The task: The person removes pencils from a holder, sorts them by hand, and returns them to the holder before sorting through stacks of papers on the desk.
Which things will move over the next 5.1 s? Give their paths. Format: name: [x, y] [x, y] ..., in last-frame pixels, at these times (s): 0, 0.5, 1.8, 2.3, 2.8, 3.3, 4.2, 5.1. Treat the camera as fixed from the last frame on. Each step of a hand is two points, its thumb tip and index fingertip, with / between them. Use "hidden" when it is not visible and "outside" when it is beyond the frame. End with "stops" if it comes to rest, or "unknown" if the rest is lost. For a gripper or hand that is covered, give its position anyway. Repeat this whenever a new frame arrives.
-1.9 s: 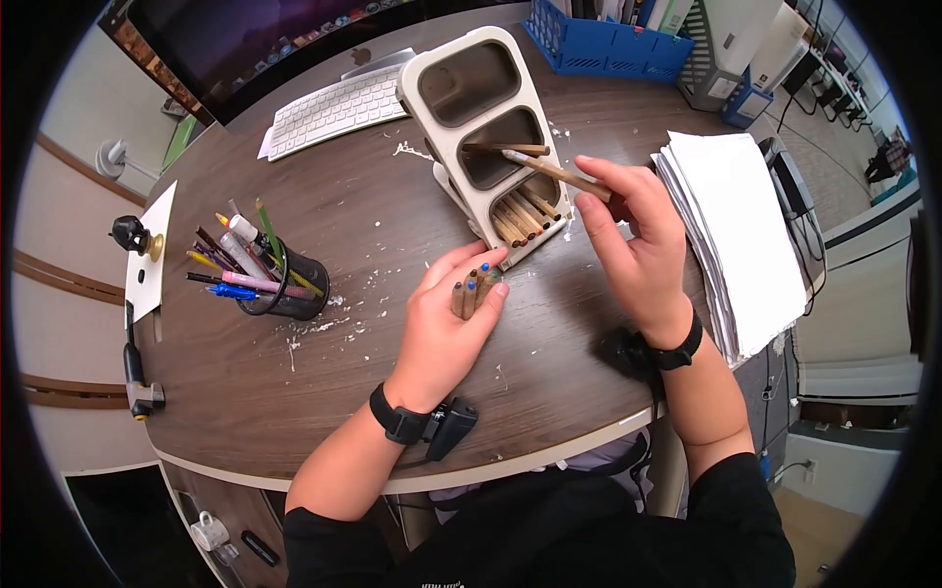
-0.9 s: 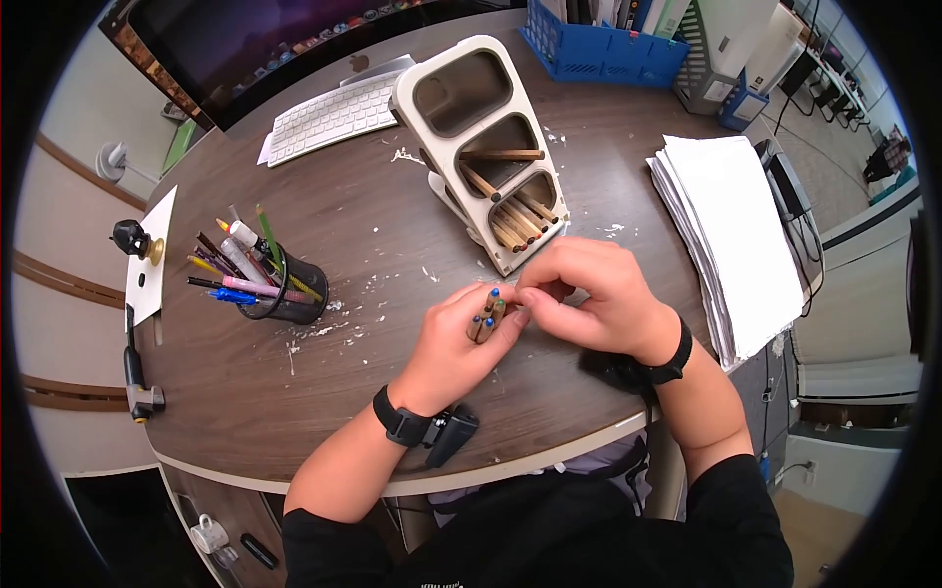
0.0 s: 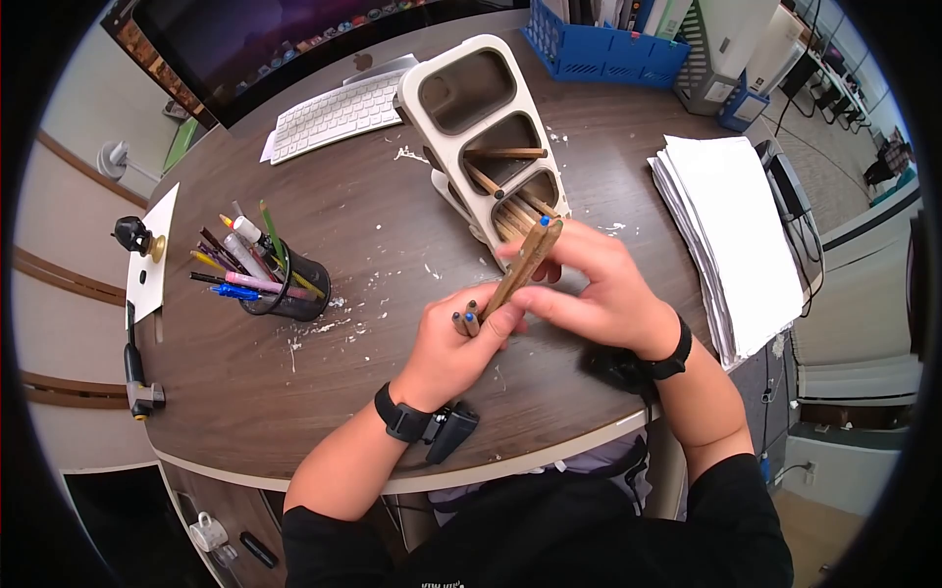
small bunch of wooden colored pencils: [467, 320] [420, 296] [423, 305] [424, 305] [428, 319] [453, 338] [427, 346] [431, 340]
green-tipped wooden pencil: [531, 262] [605, 173] [565, 170] [560, 216] [503, 202] stops
blue-tipped wooden pencil: [514, 268] [442, 230] [426, 228] [427, 226] [443, 234] [544, 240] [533, 187] [533, 187]
left hand: [515, 306]/[523, 303] [460, 264]/[477, 252] [449, 267]/[473, 275] [451, 267]/[473, 274] [465, 283]/[482, 308] [515, 331]/[508, 341] [451, 326]/[491, 311] [455, 332]/[497, 283]
right hand: [523, 292]/[514, 259] [602, 171]/[584, 164] [571, 206]/[562, 191] [567, 235]/[569, 209] [557, 240]/[555, 197] [539, 289]/[526, 258] [497, 371]/[499, 337] [507, 348]/[510, 328]

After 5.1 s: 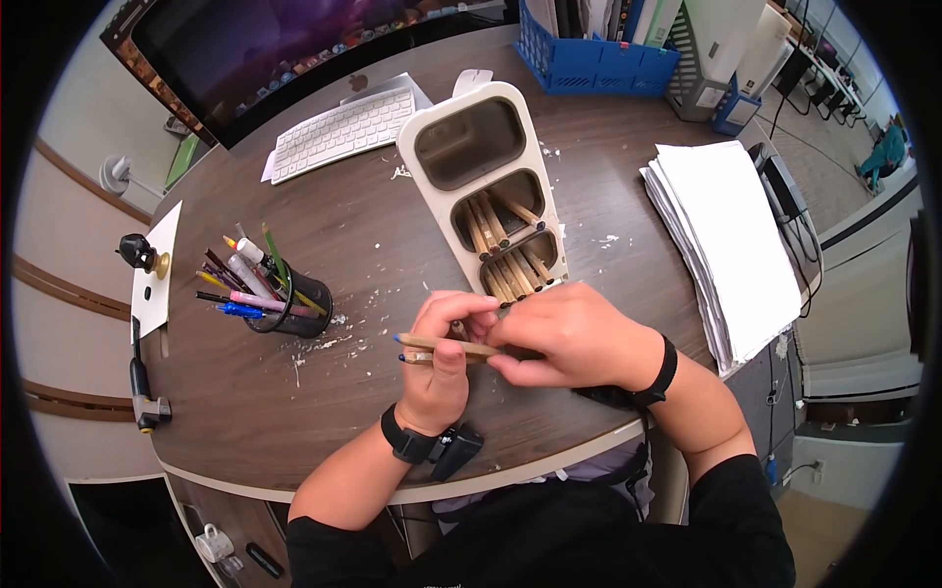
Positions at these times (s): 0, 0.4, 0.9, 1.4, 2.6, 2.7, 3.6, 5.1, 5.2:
small bunch of wooden colored pencils: [427, 356] [469, 350] [429, 351] hidden hidden hidden hidden hidden hidden
blue-tipped wooden pencil: [453, 347] [577, 237] [503, 217] [503, 217] hidden hidden hidden hidden hidden
dark-tipped wooden pencil: hidden hidden [463, 346] [506, 247] [527, 227] [511, 245] [516, 242] [573, 248] [569, 244]
left hand: [448, 348]/[490, 299] [507, 336]/[509, 317] [447, 327]/[487, 304] [431, 325]/[467, 273] [454, 308]/[465, 260] [459, 308]/[470, 264] [452, 307]/[475, 278] stops
right hand: [501, 361]/[503, 343] [610, 253]/[618, 228] [507, 355]/[516, 328] [537, 280]/[536, 256] [552, 264]/[562, 259] [544, 274]/[553, 265] [546, 261]/[547, 257] [589, 218]/[597, 237] [583, 230]/[598, 238]

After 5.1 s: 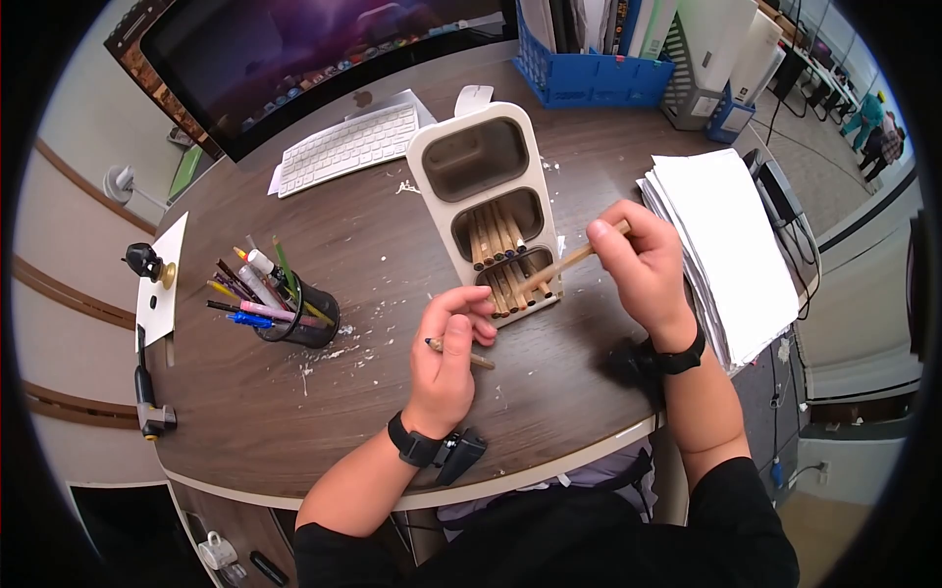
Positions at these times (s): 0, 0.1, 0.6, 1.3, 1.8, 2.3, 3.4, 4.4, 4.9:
dark-tipped wooden pencil: [571, 257] [567, 254] [538, 286] [538, 277] [538, 277] [538, 277] hidden hidden hidden
dark blue-tipped wooden pencil: [459, 354] [459, 354] [459, 353] [460, 352] [451, 361] [545, 231] [508, 226] hidden hidden
left hand: [460, 315]/[481, 291] [460, 315]/[483, 292] [459, 314]/[484, 290] [455, 313]/[481, 291] [387, 360]/[464, 311] [474, 323]/[464, 273] [486, 326]/[467, 263] stops
right hand: [587, 229]/[594, 247] [581, 240]/[595, 248] [531, 314]/[533, 280] [539, 310]/[538, 274] [505, 381]/[491, 357] [578, 257]/[577, 239] [537, 268]/[523, 241] [550, 262]/[522, 227] [539, 257]/[518, 223]

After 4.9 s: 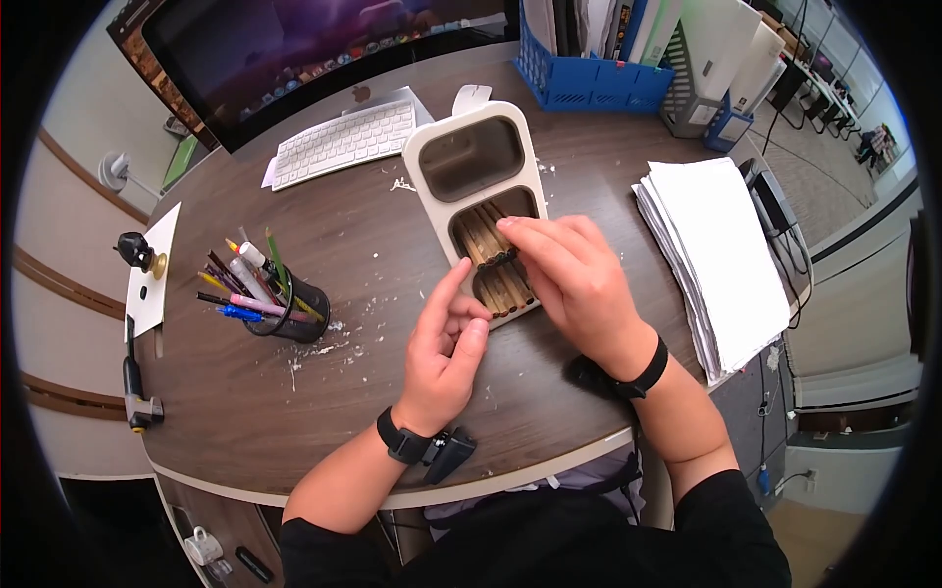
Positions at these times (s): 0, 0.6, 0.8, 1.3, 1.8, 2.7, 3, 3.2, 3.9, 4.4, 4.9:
white three-compartment pencil holder: [480, 210] [480, 210] [480, 210] [480, 210] [480, 210] [480, 210] [478, 185] stops
bundle of wooden colored pencils: [483, 237] [483, 237] [483, 237] [490, 228] [478, 308] [431, 305] [431, 302] [434, 307] [438, 352] [461, 322] [448, 320]
bundle of wooden colored pencils: [505, 290] [505, 290] [505, 290] [505, 290] [505, 290] [501, 284] [499, 259] [503, 258] hidden hidden hidden
left hand: [478, 324]/[463, 262] [468, 319]/[466, 267] [474, 317]/[466, 262] [453, 311]/[464, 275] [438, 305]/[533, 310] [458, 305]/[469, 307] [461, 304]/[467, 289] [452, 303]/[466, 286] [495, 348]/[471, 316] [487, 328]/[476, 306] [487, 322]/[473, 310]
right hand: [534, 258]/[514, 223] [531, 263]/[519, 223] [517, 272]/[507, 229] [503, 275]/[485, 248] [506, 392]/[484, 381] [503, 320]/[493, 291] [499, 308]/[486, 288] [504, 317]/[491, 295] [496, 399]/[522, 383] [487, 354]/[509, 328] [510, 306]/[507, 266]

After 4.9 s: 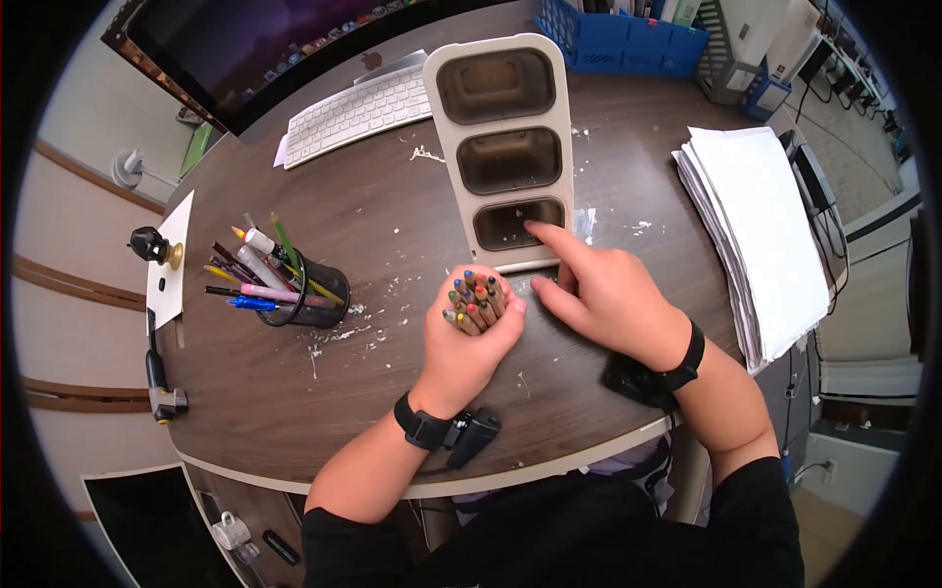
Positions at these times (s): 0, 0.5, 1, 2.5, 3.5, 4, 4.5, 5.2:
black-tipped wooden pencil: hidden hidden [546, 276] [520, 249] [511, 245] stops
wooden colored pencil: hidden hidden hidden hidden hidden [563, 263] [520, 241] [520, 241]
left hand: [519, 304]/[503, 291] [524, 305]/[515, 285] [533, 310]/[523, 292] [519, 300]/[512, 275] [530, 314]/[516, 293] [529, 308]/[518, 294] [529, 310]/[521, 295] [534, 313]/[527, 292]
right hand: [545, 286]/[541, 241] [550, 276]/[547, 241] [549, 284]/[551, 260] [543, 294]/[528, 239] [538, 321]/[544, 310] [602, 301]/[619, 298] [555, 301]/[562, 293] [570, 266]/[587, 280]

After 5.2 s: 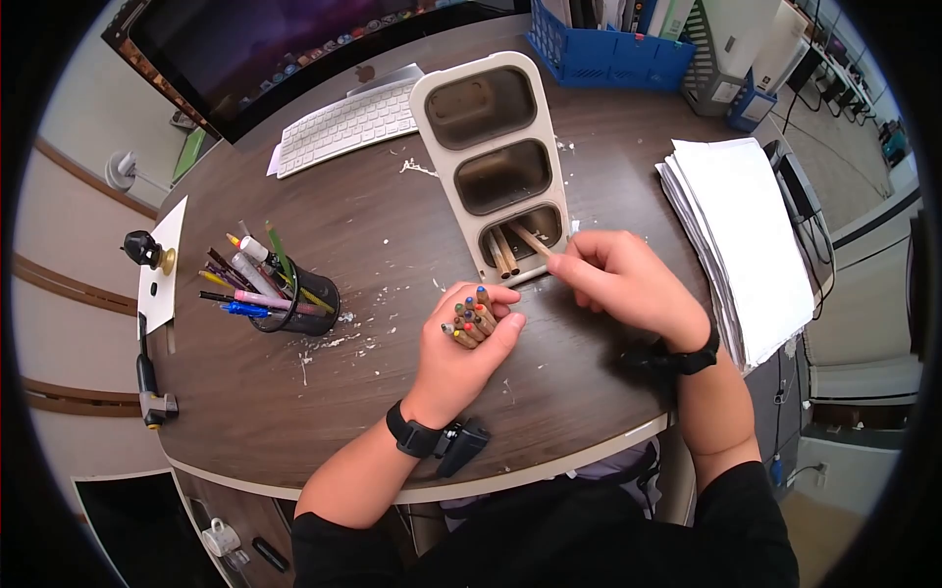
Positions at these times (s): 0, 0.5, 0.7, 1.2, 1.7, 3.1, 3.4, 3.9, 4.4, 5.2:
wooden colored pencil: [539, 245] [514, 248] stops
red-tipped wooden pencil: hidden hidden hidden [556, 301] [569, 251] [521, 245] stops
blue-tipped wooden pencil: hidden hidden hidden hidden [555, 328] [552, 336] [584, 270] [531, 242] stops
blue-tipped wooden pencil: hidden hidden hidden hidden [490, 298] [465, 293] [469, 293] [474, 293] [499, 304] [601, 242]
left hand: [518, 321]/[512, 301] [515, 322]/[515, 297] [518, 326]/[521, 295] [520, 324]/[510, 295] [513, 316]/[508, 296] [488, 305]/[485, 292] [490, 304]/[489, 294] [495, 304]/[493, 293] [506, 314]/[503, 298] [503, 313]/[492, 266]
right hand: [553, 276]/[570, 289] [524, 346]/[517, 324] [521, 342]/[514, 324] [591, 314]/[593, 303] [568, 265]/[558, 232] [557, 342]/[564, 329] [587, 283]/[584, 261] [560, 262]/[547, 234] [533, 310]/[522, 276] [620, 261]/[622, 229]

